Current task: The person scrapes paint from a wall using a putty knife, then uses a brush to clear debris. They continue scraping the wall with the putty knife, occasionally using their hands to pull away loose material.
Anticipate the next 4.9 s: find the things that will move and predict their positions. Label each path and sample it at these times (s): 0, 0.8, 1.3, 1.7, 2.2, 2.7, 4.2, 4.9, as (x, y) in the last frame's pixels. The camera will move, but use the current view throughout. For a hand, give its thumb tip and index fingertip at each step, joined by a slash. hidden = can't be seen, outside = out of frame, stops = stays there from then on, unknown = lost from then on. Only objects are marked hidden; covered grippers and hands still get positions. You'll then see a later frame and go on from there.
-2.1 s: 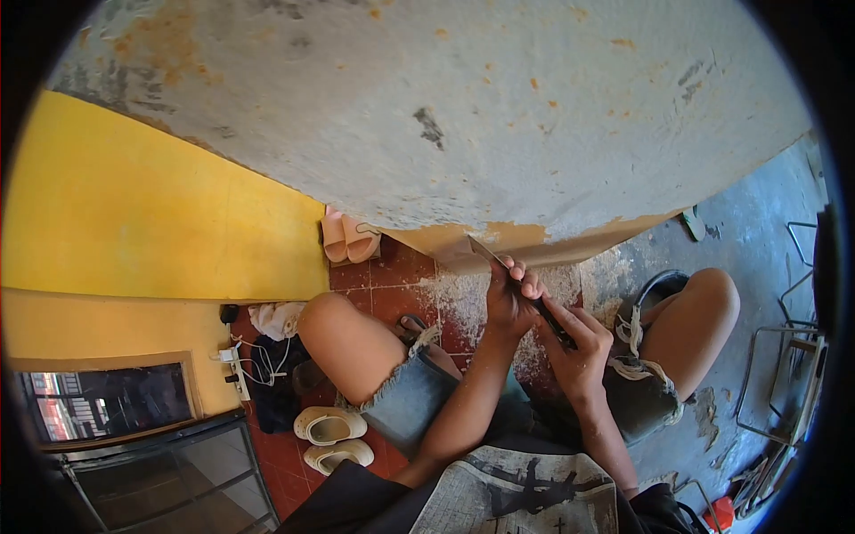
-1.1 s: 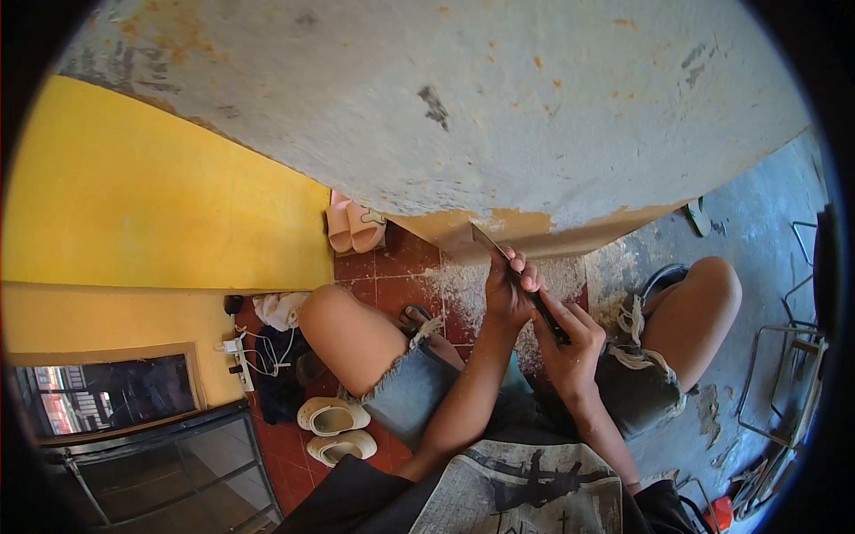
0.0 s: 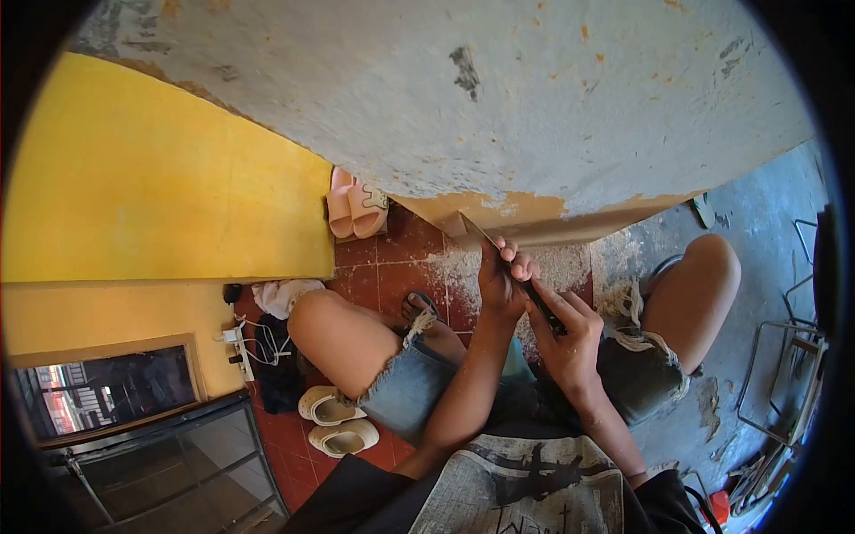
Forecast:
metal putty knife with dark handle: (508, 266) (501, 266) (464, 267) (447, 261) (450, 258) (453, 257) (464, 256) (495, 277)
left hand: (474, 245)/(495, 245) (465, 246)/(485, 247) (457, 244)/(461, 240) (449, 239)/(450, 238) (453, 233)/(458, 231) (453, 232)/(456, 231) (472, 232)/(471, 231) (496, 267)/(500, 265)
right hand: (539, 310)/(540, 280) (532, 311)/(533, 278) (470, 300)/(476, 295) (461, 296)/(465, 292) (465, 289)/(470, 289) (465, 285)/(470, 288) (474, 285)/(477, 284) (491, 303)/(501, 304)

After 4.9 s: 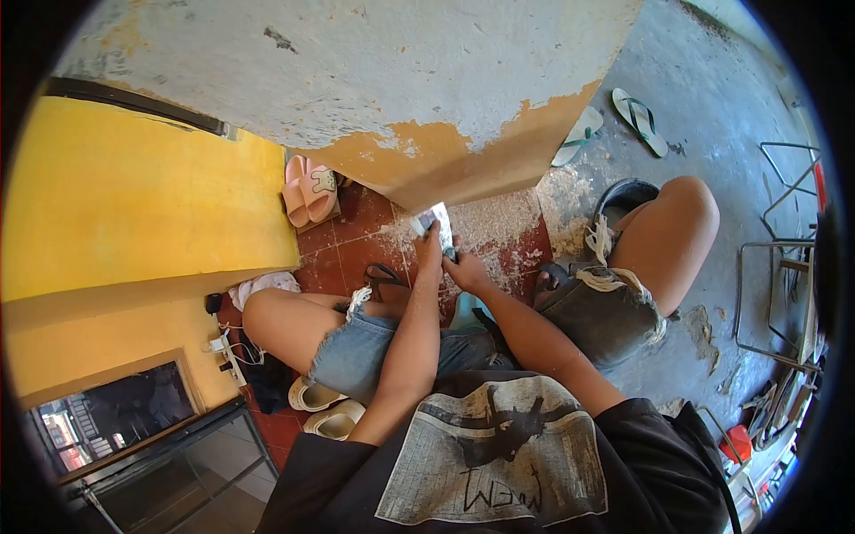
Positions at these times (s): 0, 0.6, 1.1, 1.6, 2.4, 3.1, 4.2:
metal putty knife with dark handle: (440, 231) (463, 249) (424, 230) (301, 285) (207, 241) (232, 219) (253, 213)
left hand: (438, 221)/(443, 219) (457, 231)/(456, 216) (429, 221)/(430, 223) (258, 300)/(299, 306) (138, 355)/(182, 331) (174, 306)/(207, 305) (191, 341)/(219, 326)
right hand: (441, 257)/(454, 258) (472, 229)/(452, 244) (438, 221)/(428, 231) (304, 276)/(311, 252) (207, 241)/(218, 228) (231, 221)/(247, 220) (236, 225)/(254, 228)

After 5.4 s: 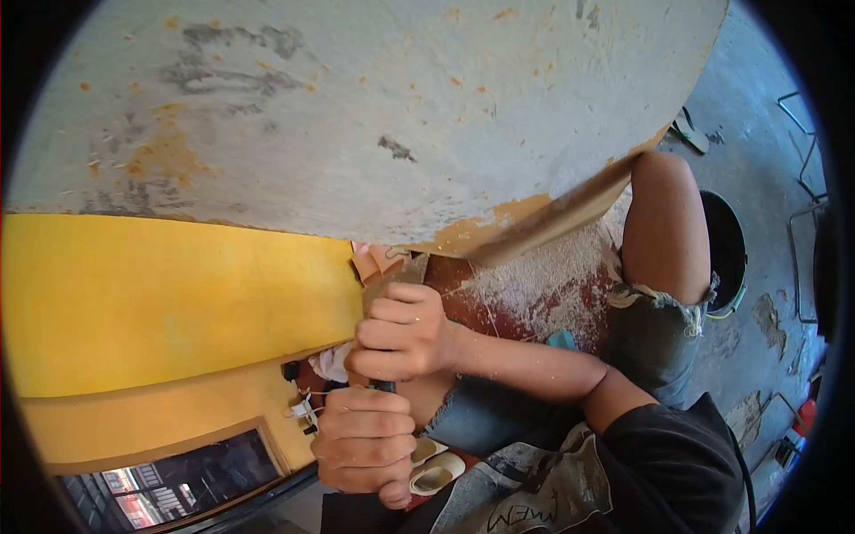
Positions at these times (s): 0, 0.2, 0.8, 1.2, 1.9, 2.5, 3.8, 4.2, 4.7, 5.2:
metal putty knife with dark handle: (393, 314) (375, 317) (375, 326) (366, 327) (347, 333) (350, 330) (358, 319) (368, 321) (361, 320) (350, 329)
left hand: (393, 481)/(391, 444) (376, 501)/(376, 456) (393, 445)/(381, 437) (352, 502)/(353, 462) (310, 462)/(330, 440) (305, 497)/(321, 458) (329, 460)/(349, 437) (358, 465)/(368, 432) (350, 462)/(366, 438) (346, 494)/(356, 454)
right hand: (365, 338)/(378, 335) (349, 343)/(362, 339) (354, 331)/(367, 328) (341, 345)/(351, 341) (334, 335)/(343, 333) (325, 351)/(331, 347) (340, 329)/(353, 326) (352, 337)/(361, 333) (351, 342)/(363, 338) (341, 347)/(352, 344)

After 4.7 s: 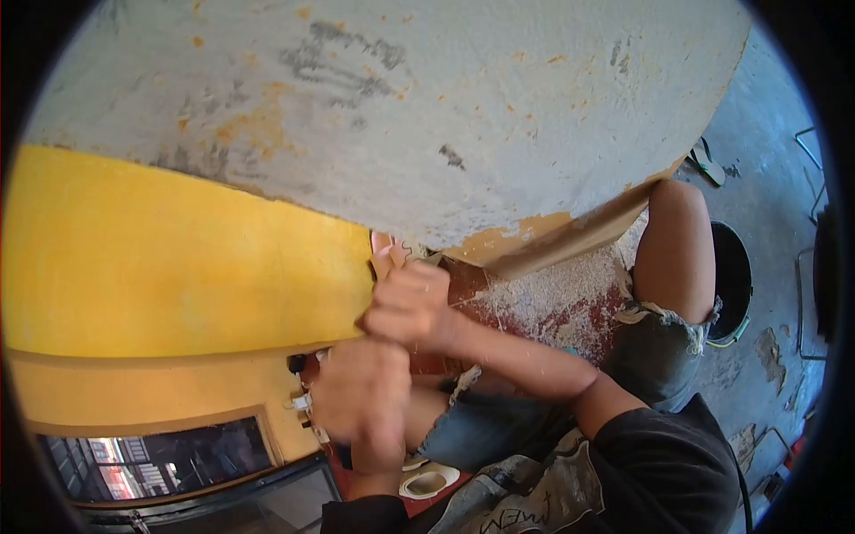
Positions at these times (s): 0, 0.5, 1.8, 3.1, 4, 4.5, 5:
metal putty knife with dark handle: (394, 308) (385, 316) (388, 309) (511, 366) (498, 294) (502, 279) (496, 276)
left hand: (378, 434)/(387, 418) (370, 464)/(376, 433) (372, 454)/(381, 425) (600, 444)/(581, 444) (468, 285)/(483, 269) (471, 273)/(493, 259) (469, 275)/(490, 265)
right hand: (378, 330)/(391, 327) (368, 334)/(380, 332) (371, 331)/(377, 328) (523, 363)/(527, 368) (526, 333)/(523, 297) (531, 316)/(529, 294) (526, 310)/(529, 303)

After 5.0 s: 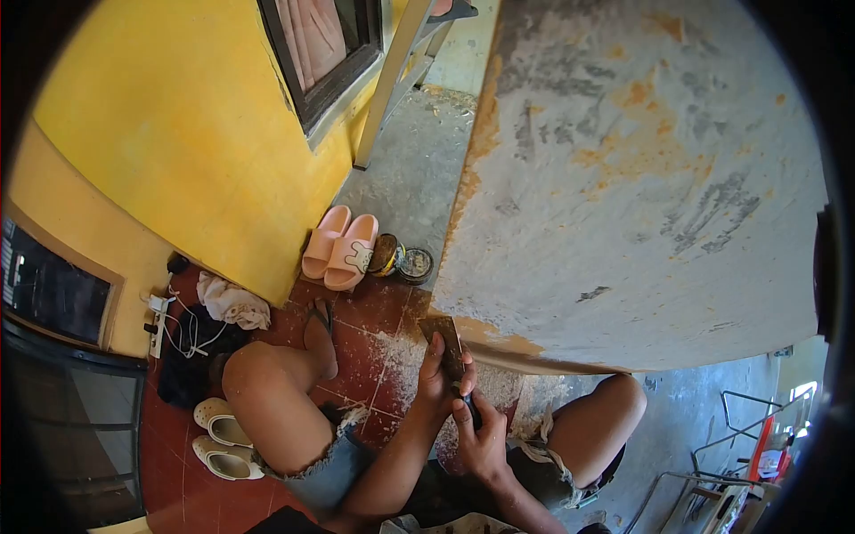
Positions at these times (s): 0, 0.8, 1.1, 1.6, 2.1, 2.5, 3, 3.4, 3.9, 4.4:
right hand: (459, 403)/(460, 396) (449, 403)/(448, 397) (449, 400)/(444, 397) (444, 396)/(438, 396) (447, 395)/(440, 399) (448, 396)/(442, 396) (446, 398)/(443, 391) (447, 398)/(442, 391) (446, 400)/(444, 388) (447, 396)/(445, 385)

